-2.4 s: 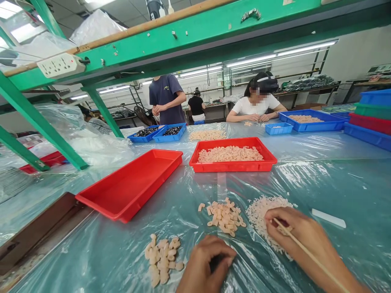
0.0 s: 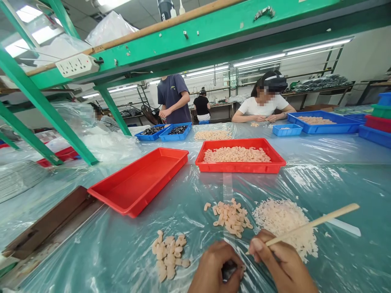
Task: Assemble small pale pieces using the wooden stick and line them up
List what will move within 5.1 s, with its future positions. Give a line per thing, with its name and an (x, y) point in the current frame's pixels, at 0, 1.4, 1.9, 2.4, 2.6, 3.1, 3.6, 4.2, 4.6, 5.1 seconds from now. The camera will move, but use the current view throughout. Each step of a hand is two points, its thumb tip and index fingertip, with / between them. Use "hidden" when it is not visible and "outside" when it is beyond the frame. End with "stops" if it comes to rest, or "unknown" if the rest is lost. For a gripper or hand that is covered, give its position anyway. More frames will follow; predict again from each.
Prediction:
wooden stick: (302, 229) (289, 234) (275, 282) (308, 272) (308, 262) (268, 223) (252, 263) (269, 238) (268, 238) (264, 250)
small pale peach piece: hidden (214, 260) (236, 262) (232, 254) (244, 268) (245, 271) hidden hidden hidden hidden
left hand: (243, 272)/(244, 272) (212, 261)/(216, 260) (245, 266)/(239, 257) (241, 254)/(237, 251) (243, 274)/(251, 266) (242, 274)/(247, 272) (241, 272)/(245, 275) (243, 273)/(246, 277) (242, 275)/(248, 278) (238, 275)/(243, 283)
right hand: (252, 241)/(256, 266) (245, 244)/(249, 266) (246, 258)/(242, 267) (266, 237)/(262, 246) (287, 218)/(282, 219) (248, 244)/(252, 267) (243, 260)/(243, 277) (242, 254)/(243, 274) (242, 253)/(245, 276) (238, 259)/(243, 280)

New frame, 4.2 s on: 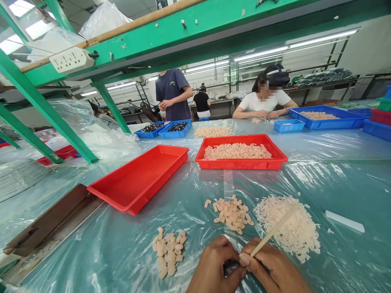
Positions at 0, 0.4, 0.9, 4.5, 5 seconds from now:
wooden stick: (269, 235) (269, 235) (265, 247) (262, 212) (280, 226)
right hand: (243, 250)/(244, 271) (242, 250)/(245, 273) (239, 255)/(243, 276) (248, 229)/(261, 246) (252, 234)/(263, 258)

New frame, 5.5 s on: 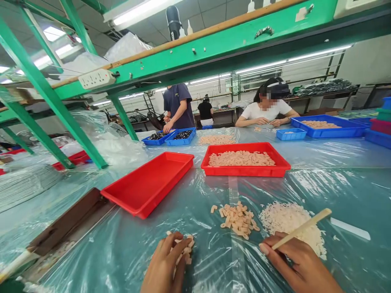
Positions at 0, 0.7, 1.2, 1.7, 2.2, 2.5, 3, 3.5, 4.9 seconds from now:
wooden stick: (297, 231) (279, 270) (287, 271) (316, 265) (291, 232) (285, 237) (292, 235) (278, 246) (302, 223)
small pale peach piece: hidden (246, 250) (251, 252) (253, 261) (255, 269) (255, 269) (255, 271) hidden hidden
right hand: (264, 245)/(263, 258) (252, 251)/(248, 262) (259, 257)/(253, 263) (295, 223)/(285, 220) (259, 245)/(268, 280) (256, 247)/(265, 277) (257, 249)/(261, 276) (251, 254)/(257, 280) (264, 237)/(269, 266)

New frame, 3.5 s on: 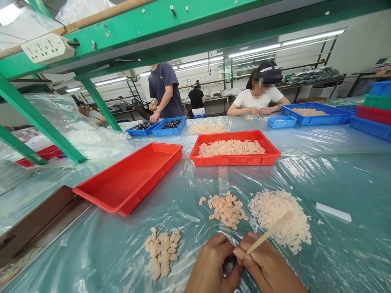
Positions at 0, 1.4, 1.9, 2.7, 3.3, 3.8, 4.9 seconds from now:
wooden stick: (265, 237) (290, 214) (284, 216) (276, 221) (264, 263) (272, 266) (270, 213)
small pale peach piece: hidden hidden hidden hidden (199, 245) (236, 251) (241, 262)
left hand: (236, 262)/(242, 266) (182, 250)/(183, 253) unknown
right hand: (237, 248)/(243, 272) (251, 230)/(255, 258) (248, 237)/(253, 264) (244, 243)/(258, 270) (239, 249)/(228, 254) (244, 248)/(240, 257) (247, 235)/(253, 259)

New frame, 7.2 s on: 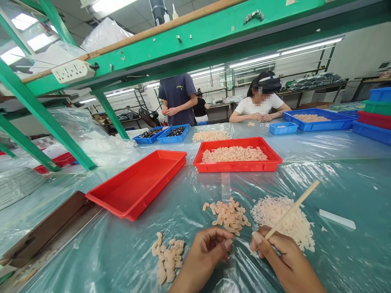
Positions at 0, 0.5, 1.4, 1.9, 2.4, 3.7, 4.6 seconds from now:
wooden stick: (286, 216) (280, 216) (289, 273) (317, 244) (310, 255) (262, 227) (294, 211)
small pale peach piece: hidden hidden (237, 252) (229, 241) (245, 264) (244, 266) (236, 246)
left hand: (239, 240)/(235, 241) (196, 235)/(204, 224) (247, 253)/(240, 248) (239, 241)/(235, 241) (245, 270)/(251, 261) (241, 269)/(247, 266) (238, 243)/(241, 245)
right hand: (253, 232)/(254, 257) (253, 232)/(255, 258) (244, 249)/(240, 258) (258, 246)/(256, 255) (287, 211)/(280, 209) (244, 247)/(248, 268) (258, 228)/(264, 252)

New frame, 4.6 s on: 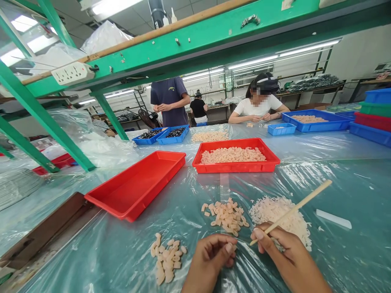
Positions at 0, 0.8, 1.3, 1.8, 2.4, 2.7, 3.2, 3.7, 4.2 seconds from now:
wooden stick: (291, 212) (282, 215) (283, 266) (275, 269) (301, 271) (321, 260) (330, 241) (252, 228) (258, 232)
small pale peach piece: hidden hidden hidden (237, 251) (240, 254) (230, 247) (245, 273) stops
left hand: (236, 243)/(239, 246) (182, 228)/(189, 220) (208, 249)/(212, 252) (244, 252)/(241, 246) (248, 254)/(246, 250) (236, 242)/(234, 239) (242, 279)/(247, 269) (238, 278)/(247, 275) (239, 278)/(246, 276)
right hand: (255, 229)/(262, 252) (254, 231)/(259, 253) (246, 239)/(238, 245) (243, 249)/(239, 257) (250, 252)/(244, 259) (266, 230)/(264, 235) (266, 219)/(261, 223) (243, 250)/(245, 270) (242, 249)/(245, 270)

